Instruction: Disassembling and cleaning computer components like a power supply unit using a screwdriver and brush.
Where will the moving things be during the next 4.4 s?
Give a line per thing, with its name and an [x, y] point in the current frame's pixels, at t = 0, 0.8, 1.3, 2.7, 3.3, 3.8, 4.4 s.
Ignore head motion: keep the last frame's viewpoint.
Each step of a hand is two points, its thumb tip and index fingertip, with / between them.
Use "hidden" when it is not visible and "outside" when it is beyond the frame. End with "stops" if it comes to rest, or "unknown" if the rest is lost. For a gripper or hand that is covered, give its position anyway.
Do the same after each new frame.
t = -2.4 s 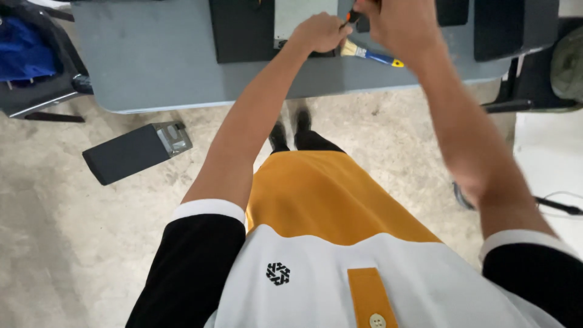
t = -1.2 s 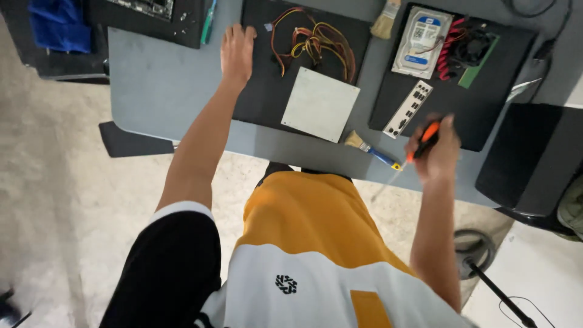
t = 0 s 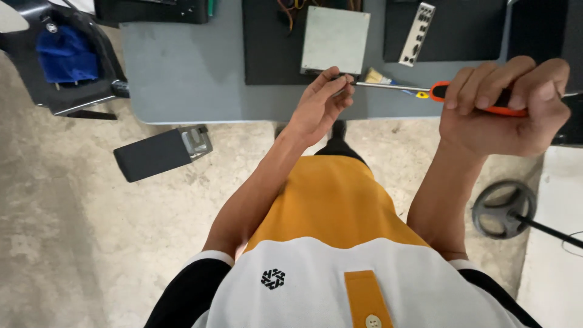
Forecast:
orange and black screwdriver: [439, 92] [498, 50] [499, 47] [344, 20] [337, 28] [336, 33] [322, 41]
left hand: [343, 78]/[339, 72] [378, 62]/[375, 58] [380, 64]/[377, 60] [327, 59]/[306, 50] [327, 59]/[305, 51] [328, 58]/[306, 49] [320, 41]/[317, 50]
right hand: [542, 85]/[520, 97] outside outside/[582, 36] [337, 21]/outside [331, 36]/[333, 14] [331, 43]/[336, 20] [311, 31]/outside

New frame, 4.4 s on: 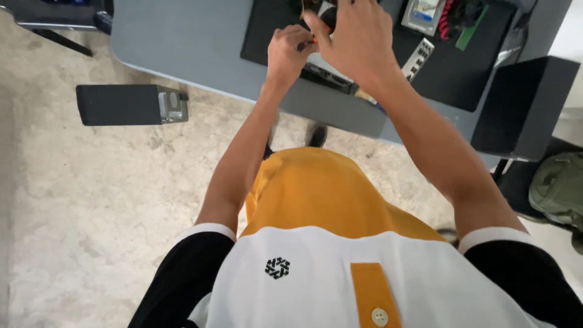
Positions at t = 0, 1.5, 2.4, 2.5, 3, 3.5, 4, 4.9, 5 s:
orange and black screwdriver: [315, 39] [313, 48] [312, 37] [313, 42] [318, 35] [326, 33] [326, 31] [313, 35] [315, 30]
gray metal power supply unit: [328, 60] [328, 60] [328, 60] [328, 60] [328, 60] [334, 55] [339, 47] stops
left hand: [315, 40]/[310, 48] [318, 42]/[301, 53] [316, 48]/[300, 50] [314, 47]/[311, 46] [317, 59]/[314, 42] [323, 71]/[321, 43] stops
right hand: [306, 23]/outside [323, 35]/[317, 22] [305, 26]/[321, 20] [305, 34]/[321, 13] [321, 44]/[317, 25] [321, 34]/[332, 21] [317, 32]/[334, 23] [324, 39]/[322, 24] [321, 37]/[323, 25]

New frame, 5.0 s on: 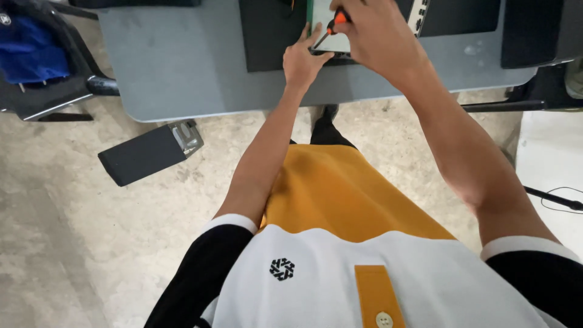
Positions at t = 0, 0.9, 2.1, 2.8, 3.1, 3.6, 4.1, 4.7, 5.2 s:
orange and black screwdriver: [333, 25] [398, 20] [451, 42] stops
gray metal power supply unit: [339, 26] [346, 28] [361, 13] [350, 3] [348, 9] [384, 2] outside [352, 17] [359, 23]
left hand: [333, 53]/[320, 24] [312, 53]/[305, 28] [314, 55]/[305, 49] [319, 59]/[313, 55] [317, 50]/[304, 48] [337, 46]/[321, 43] outside outside outside
right hand: [336, 27]/[335, 14] [436, 5]/[438, 15] [394, 22]/outside [359, 33]/[376, 1] [348, 37]/[360, 23] [357, 30]/[383, 1] [365, 53]/[363, 29] [330, 52]/[337, 37] [387, 63]/[379, 76]

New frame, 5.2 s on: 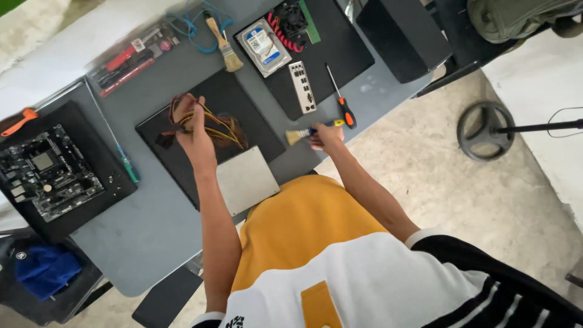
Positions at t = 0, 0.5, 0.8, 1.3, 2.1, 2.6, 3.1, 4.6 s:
brush with blue and yellow handle: [314, 131] [247, 108] [225, 106] [205, 138] [268, 87] [265, 94] [255, 103] [257, 121]
multicolored power supply cable bundle: [208, 123] [228, 100] [220, 98] [216, 94] [212, 97] [207, 95] [207, 94] [210, 101]
left hand: [202, 107]/[191, 98] [244, 105]/[231, 98] [233, 108]/[220, 94] [237, 112]/[226, 92] [240, 94]/[231, 79] [234, 87]/[232, 83] [235, 94]/[229, 86] [243, 93]/[234, 90]
right hand: [312, 125]/[313, 135] [255, 94]/[260, 92] [241, 87]/[248, 84] [230, 127]/[212, 110] [282, 51]/[251, 81] [271, 64]/[254, 92] [268, 75]/[256, 97] [256, 95]/[262, 116]

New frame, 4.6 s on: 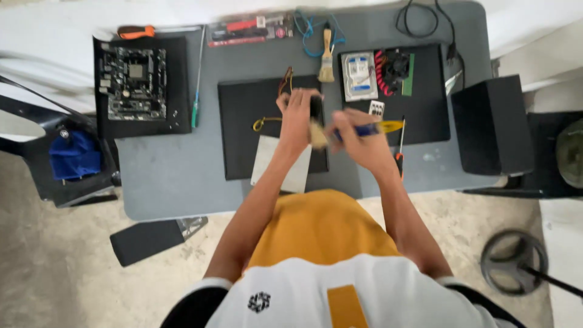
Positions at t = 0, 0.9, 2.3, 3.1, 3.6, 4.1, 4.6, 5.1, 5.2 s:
brush with blue and yellow handle: [357, 131] [330, 148] [377, 94] [358, 94] [425, 105] [390, 116] [387, 130] [427, 138] [433, 136]
multicolored power supply cable bundle: [291, 96] [303, 114] [299, 91] [307, 113] [293, 115] [294, 118] [289, 115] [307, 117] [301, 115]
left hand: [324, 103]/[320, 97] [301, 64]/[305, 71] [308, 84]/[329, 75] [329, 128]/[333, 115] [304, 97]/[321, 94] [307, 99]/[321, 99] [316, 103]/[335, 100] [337, 118]/[354, 115] [336, 118]/[352, 115]
right hand: [342, 110]/[335, 130] [326, 157]/[329, 154] [383, 66]/[357, 87] [324, 98]/[329, 100] [428, 91]/[369, 94] [370, 102]/[350, 105] [355, 115]/[349, 129] [394, 120]/[384, 133] [414, 121]/[387, 130]

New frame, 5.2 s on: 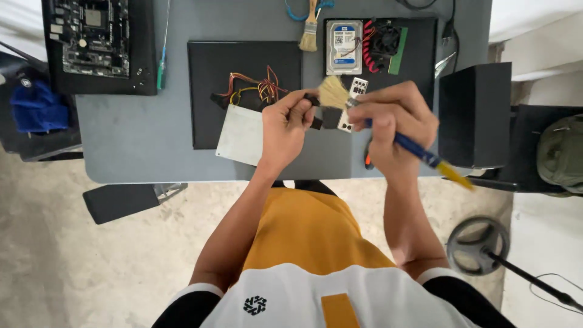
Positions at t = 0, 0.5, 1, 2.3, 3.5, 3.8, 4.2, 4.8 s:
brush with blue and yellow handle: [392, 133] [356, 137] [340, 131] [355, 170] [358, 170] [363, 178] [361, 172] [364, 182]
multicolored power supply cable bundle: [268, 92] [256, 85] [251, 87] [240, 95] [240, 98] [238, 96] stops
left hand: [306, 99]/[323, 97] [293, 93]/[309, 94] [289, 93]/[304, 96] [293, 102]/[311, 101] [289, 106]/[311, 107] [288, 105]/[312, 105] [290, 106]/[312, 104] [287, 100]/[310, 100]
right hand: [371, 115]/[348, 120] [333, 123]/[321, 118] [299, 109]/[308, 96] [309, 136]/[309, 128] [307, 136]/[318, 136] [306, 140]/[316, 140] [307, 140]/[319, 136] [301, 138]/[311, 138]

